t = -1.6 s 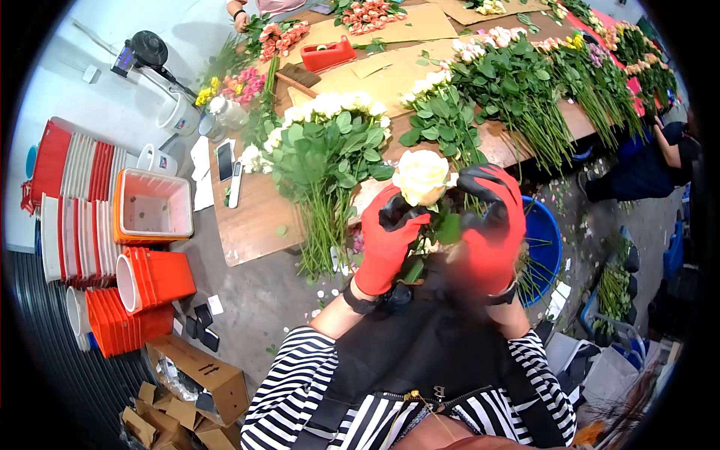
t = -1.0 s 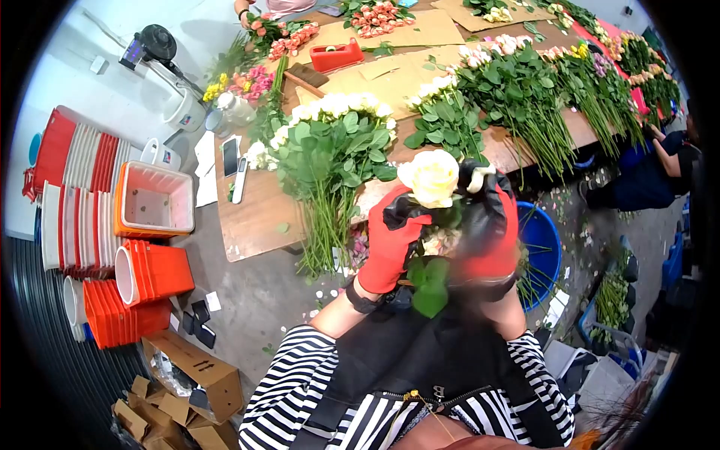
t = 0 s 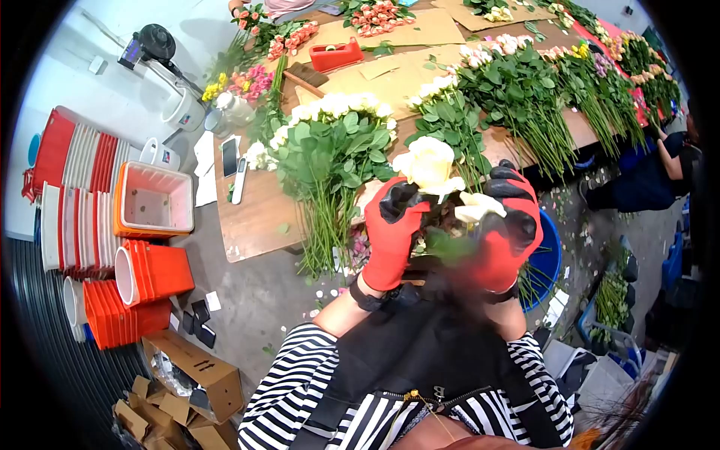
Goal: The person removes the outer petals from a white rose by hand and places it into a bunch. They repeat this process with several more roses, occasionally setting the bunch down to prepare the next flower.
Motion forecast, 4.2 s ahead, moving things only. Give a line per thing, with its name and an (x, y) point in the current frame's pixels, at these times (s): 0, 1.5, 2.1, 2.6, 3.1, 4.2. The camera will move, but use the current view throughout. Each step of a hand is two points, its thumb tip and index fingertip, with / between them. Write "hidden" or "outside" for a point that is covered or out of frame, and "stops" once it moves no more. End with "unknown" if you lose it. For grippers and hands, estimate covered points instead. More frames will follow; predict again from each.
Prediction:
white rose: (429, 175) (427, 175) (426, 172) (446, 171) (430, 156) (346, 153)
left hand: (419, 208)/(411, 183) (424, 208)/(395, 175) (413, 195)/(400, 172) (430, 199)/(419, 172) (429, 184)/(417, 169) (342, 163)/(330, 145)
right hand: (486, 218)/(493, 198) (445, 205)/(462, 176) (482, 186)/(491, 160) (452, 195)/(475, 171) (482, 184)/(491, 169) (448, 221)/(461, 182)

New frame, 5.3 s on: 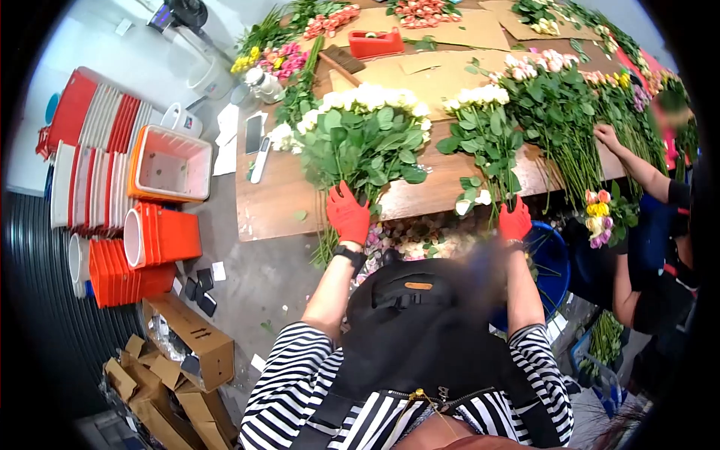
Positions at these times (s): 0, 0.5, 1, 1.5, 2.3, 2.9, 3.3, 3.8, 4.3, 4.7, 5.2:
white rose: hidden hidden (351, 167) (358, 172) (358, 144) (411, 196) (448, 232) (450, 213) (458, 213) (461, 206) (466, 216)
left hand: (363, 200)/(342, 182) (351, 201)/(338, 188) (353, 192)/(351, 189) (369, 199)/(370, 201) (356, 188)/(345, 174) (407, 217)/(409, 199) (437, 249)/(440, 222) (436, 234)/(438, 208) (450, 228)/(447, 204) (445, 229)/(443, 209) (453, 238)/(443, 210)
right hand: (503, 205)/(518, 195) (457, 217)/(468, 202) (409, 222)/(412, 211) (388, 210)/(388, 197) (459, 244)/(457, 228) (473, 252)/(484, 230) (481, 248)/(494, 219) (514, 219)/(512, 197) (485, 234)/(501, 213) (506, 227)/(511, 205) (479, 246)/(505, 220)

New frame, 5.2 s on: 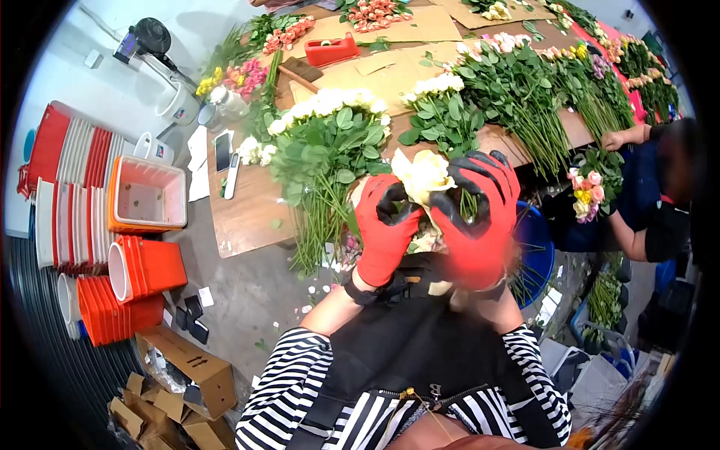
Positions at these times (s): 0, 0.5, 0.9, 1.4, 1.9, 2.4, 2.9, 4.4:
white rose: (423, 182) (411, 182) (413, 184) (353, 145) (318, 150) (339, 133) hidden hidden
left hand: (417, 209)/(401, 184) (412, 204)/(398, 184) (415, 206)/(386, 182) (352, 160)/(351, 141) (293, 136)/(291, 123) (317, 139)/(318, 128) (337, 215)/(320, 221) (281, 142)/(290, 144)
right hand: (439, 206)/(458, 174) (469, 220)/(468, 197) (436, 202)/(450, 183) (468, 183)/(458, 146) (397, 235)/(398, 215) (435, 223)/(435, 203) (468, 176)/(480, 161) (386, 206)/(386, 191)

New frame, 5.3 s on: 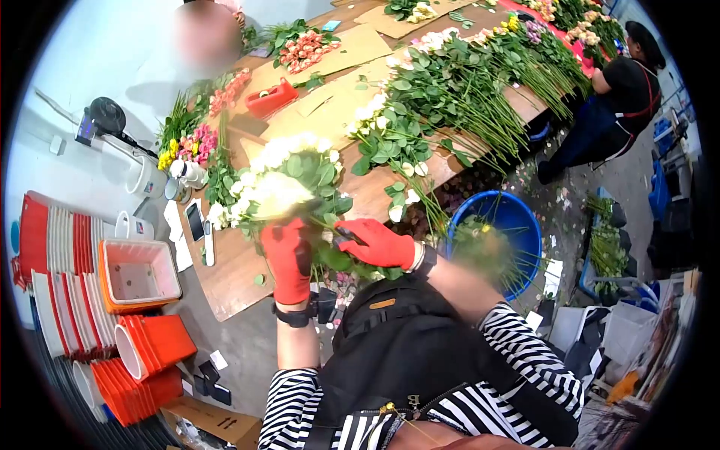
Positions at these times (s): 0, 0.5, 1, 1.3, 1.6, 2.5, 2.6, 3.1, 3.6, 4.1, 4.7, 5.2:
white rose: (295, 208) (267, 201) (382, 217) (368, 222) (370, 223) (362, 218) (361, 218) (353, 211) (365, 218) (360, 213) (357, 211) (363, 207)
left hand: (295, 227)/(289, 214) (253, 203)/(253, 187) (390, 248)/(366, 223) (378, 249)/(359, 226) (372, 245)/(362, 231) (377, 240)/(357, 224) (376, 240)/(356, 225) (358, 231)/(343, 219) (366, 240)/(348, 230) (368, 238)/(360, 218) (361, 237)/(353, 219) (371, 233)/(361, 213)
right hand: (342, 251)/(335, 224) (404, 264)/(404, 242) (388, 246)/(394, 200) (382, 245)/(388, 192) (391, 233)/(396, 204) (382, 231)/(385, 205) (378, 237)/(382, 213) (428, 226)/(414, 194) (371, 247)/(382, 235) (397, 234)/(400, 199) (407, 259)/(406, 231) (392, 222)/(391, 191)

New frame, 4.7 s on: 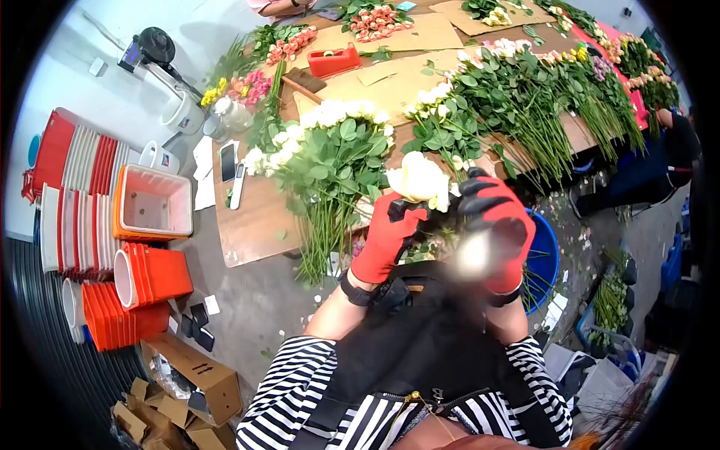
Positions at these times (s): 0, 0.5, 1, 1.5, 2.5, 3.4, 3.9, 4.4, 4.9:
white rose: (420, 184) (426, 184) (359, 173) (342, 173) (368, 210) (404, 141) (419, 164) (443, 150) (546, 113)
small bunch of white roses: hidden hidden hidden hidden (466, 117) (474, 129) (451, 156) (467, 152) (552, 118)
left hand: (419, 211)/(412, 192) (427, 210)/(420, 188) (353, 178)/(357, 166) (324, 148)/(331, 137) (346, 182)/(352, 171) (429, 137)/(427, 122) (444, 168)/(444, 145) (476, 151)/(477, 133) (430, 174)/(438, 168)
right hand: (470, 241)/(475, 213) (460, 202)/(467, 171) (476, 228)/(472, 208) (468, 270)/(457, 243) (491, 144)/(494, 133) (488, 180)/(490, 168) (463, 218)/(463, 205) (492, 254)/(500, 232) (543, 200)/(542, 195)

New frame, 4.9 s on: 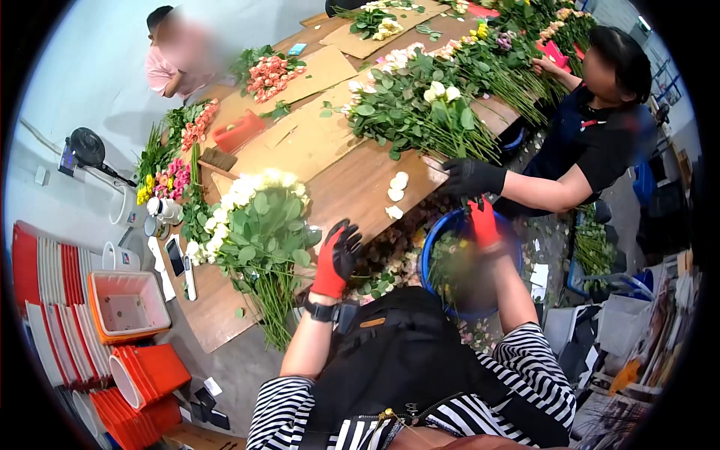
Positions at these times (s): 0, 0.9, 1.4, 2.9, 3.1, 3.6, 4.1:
white rose: hidden (250, 262) (227, 253) (322, 276) (317, 282) (302, 275) (312, 276)
left hand: (337, 230)/(345, 220) (255, 299)/(254, 293) (226, 271)/(227, 256) (322, 299)/(305, 283) (327, 304)/(312, 287) (305, 299)/(298, 286) (318, 293)/(299, 278)
right hand: (471, 204)/(469, 198) (311, 266)/(309, 256) (367, 288)/(355, 277) (334, 301)/(335, 274) (328, 301)/(333, 277) (360, 273)/(360, 251) (325, 292)/(331, 266)

